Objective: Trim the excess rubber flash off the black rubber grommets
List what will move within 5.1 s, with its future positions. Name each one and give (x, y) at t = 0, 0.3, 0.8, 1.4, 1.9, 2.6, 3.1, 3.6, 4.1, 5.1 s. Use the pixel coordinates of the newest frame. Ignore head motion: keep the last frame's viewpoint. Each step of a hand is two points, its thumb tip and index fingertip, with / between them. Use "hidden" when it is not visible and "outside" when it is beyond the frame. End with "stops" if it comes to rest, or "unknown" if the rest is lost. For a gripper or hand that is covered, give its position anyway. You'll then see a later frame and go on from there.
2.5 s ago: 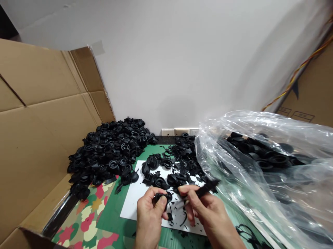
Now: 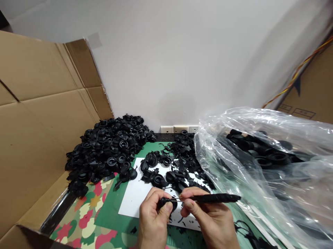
black-handled tweezers: (209, 199) (207, 197) (213, 220) (218, 193) (213, 196) (209, 199) (208, 201) (235, 204) (215, 193) (194, 191)
black rubber grommet: (168, 203) (167, 203) (177, 213) (170, 204) (169, 201) (170, 204) (170, 207) (174, 211) (170, 206) (172, 201)
left hand: (172, 200)/(172, 200) (172, 200)/(172, 201) (178, 207)/(179, 209) (175, 202)/(176, 199) (173, 204)/(174, 195) (174, 208)/(175, 198) (175, 208)/(177, 202) (178, 215)/(179, 210) (174, 211)/(173, 201) (173, 208)/(171, 194)
right hand: (185, 199)/(183, 198) (184, 197)/(182, 197) (190, 201)/(185, 201) (195, 193)/(191, 193) (189, 196)/(186, 195) (186, 200)/(185, 198) (185, 203)/(183, 201) (199, 194)/(197, 194) (194, 192)/(191, 195) (178, 194)/(181, 206)

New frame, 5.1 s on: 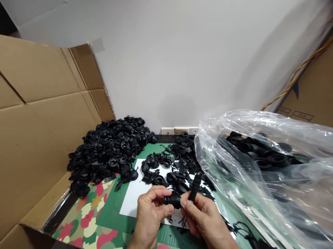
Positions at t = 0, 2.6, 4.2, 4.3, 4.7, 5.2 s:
black-handled tweezers: (194, 192) (273, 149) (178, 175) (177, 175) (177, 168) (196, 166)
black rubber grommet: hidden hidden (176, 187) (176, 187) (172, 181) (169, 184)
left hand: (174, 207)/(171, 194) (147, 165)/(146, 165) unknown
right hand: (178, 194)/(182, 205) (253, 150)/(249, 146) (183, 181)/(180, 183) (182, 180)/(178, 181) (178, 174)/(176, 178) (193, 167)/(189, 168)

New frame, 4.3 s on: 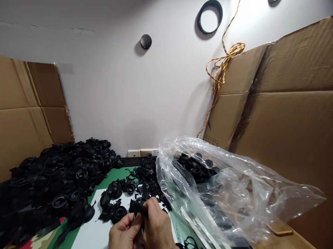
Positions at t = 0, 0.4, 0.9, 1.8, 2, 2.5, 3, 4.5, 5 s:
black-handled tweezers: (140, 208) (141, 199) (158, 193) (158, 181) (163, 178) (174, 195) (161, 225) (164, 195) (146, 235)
black rubber grommet: (138, 223) (135, 217) (131, 220) (149, 239) (139, 237) (134, 231) (145, 236) (132, 235) (134, 233)
left hand: (142, 212)/(141, 222) (143, 214)/(137, 228) (132, 215)/(132, 229) (152, 228)/(146, 240) (143, 228)/(141, 243) (143, 230)/(137, 230) (151, 241)/(155, 234) (132, 233)/(136, 231) (130, 226)/(135, 219)
right hand: (144, 213)/(141, 215) (142, 207)/(140, 212) (156, 195)/(153, 197) (155, 191)/(154, 199) (159, 180)/(160, 187) (165, 201)/(167, 208) (153, 227)/(145, 226) (159, 196)/(155, 194) (138, 237)/outside

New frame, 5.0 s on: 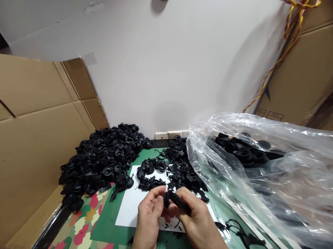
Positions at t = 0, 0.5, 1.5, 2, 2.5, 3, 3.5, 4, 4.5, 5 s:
black-handled tweezers: (180, 203) (191, 192) (199, 211) (195, 201) (193, 201) (192, 201) (190, 200) (191, 201) (186, 205) (184, 203)
black rubber grommet: (168, 199) (163, 202) (136, 191) (156, 198) (158, 202) (158, 204) (159, 206) (163, 204) (164, 205) (166, 208)
left hand: (163, 194)/(167, 188) (161, 194)/(167, 194) (145, 183)/(147, 189) (150, 188)/(159, 191) (153, 192)/(162, 194) (153, 192)/(162, 194) (154, 194)/(163, 196) (164, 204)/(163, 190) (171, 211)/(162, 196) (172, 218)/(168, 199)
right hand: (171, 203)/(173, 214) (178, 192)/(177, 199) (192, 200)/(190, 206) (191, 199)/(188, 201) (188, 200)/(184, 201) (183, 197)/(185, 209) (183, 198)/(180, 203) (176, 198)/(175, 204) (171, 208)/(170, 211) (169, 208)/(170, 215)

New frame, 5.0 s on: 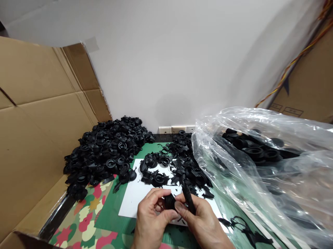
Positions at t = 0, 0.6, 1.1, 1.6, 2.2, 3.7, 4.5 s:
black-handled tweezers: (188, 198) (191, 196) (189, 196) (190, 192) (193, 189) (204, 199) (218, 192)
left hand: (176, 212)/(172, 194) (169, 201)/(165, 195) (168, 200)/(167, 198) (168, 199)/(168, 195) (167, 197)/(167, 199) (165, 200)/(169, 203) (167, 202)/(169, 203)
right hand: (172, 202)/(173, 209) (175, 197)/(177, 208) (173, 196)/(175, 209) (173, 192)/(177, 207) (180, 187)/(181, 199) (181, 200)/(178, 200) (192, 189)/(190, 188)

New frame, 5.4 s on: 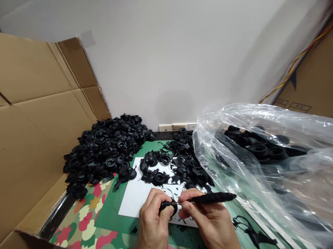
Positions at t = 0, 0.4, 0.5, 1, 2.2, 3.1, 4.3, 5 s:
black-handled tweezers: (206, 199) (239, 193) (232, 190) (215, 200) (212, 192) (197, 195) (196, 197) (197, 199)
black rubber grommet: (169, 207) (171, 208) (169, 207) (171, 208) (168, 203) (165, 201) (171, 205) (172, 205)
left hand: (170, 204)/(175, 206) (173, 207)/(176, 207) (171, 205)/(174, 204) (173, 207)/(176, 205) (170, 204)/(172, 200) (174, 203)/(168, 193) (179, 216)/(177, 195) (175, 210)/(172, 197)
right hand: (182, 202)/(180, 204) (204, 187)/(202, 186) (203, 186)/(200, 186) (189, 201)/(187, 200) (190, 191)/(187, 194) (180, 207)/(178, 208) (177, 206)/(177, 215) (181, 200)/(184, 215)

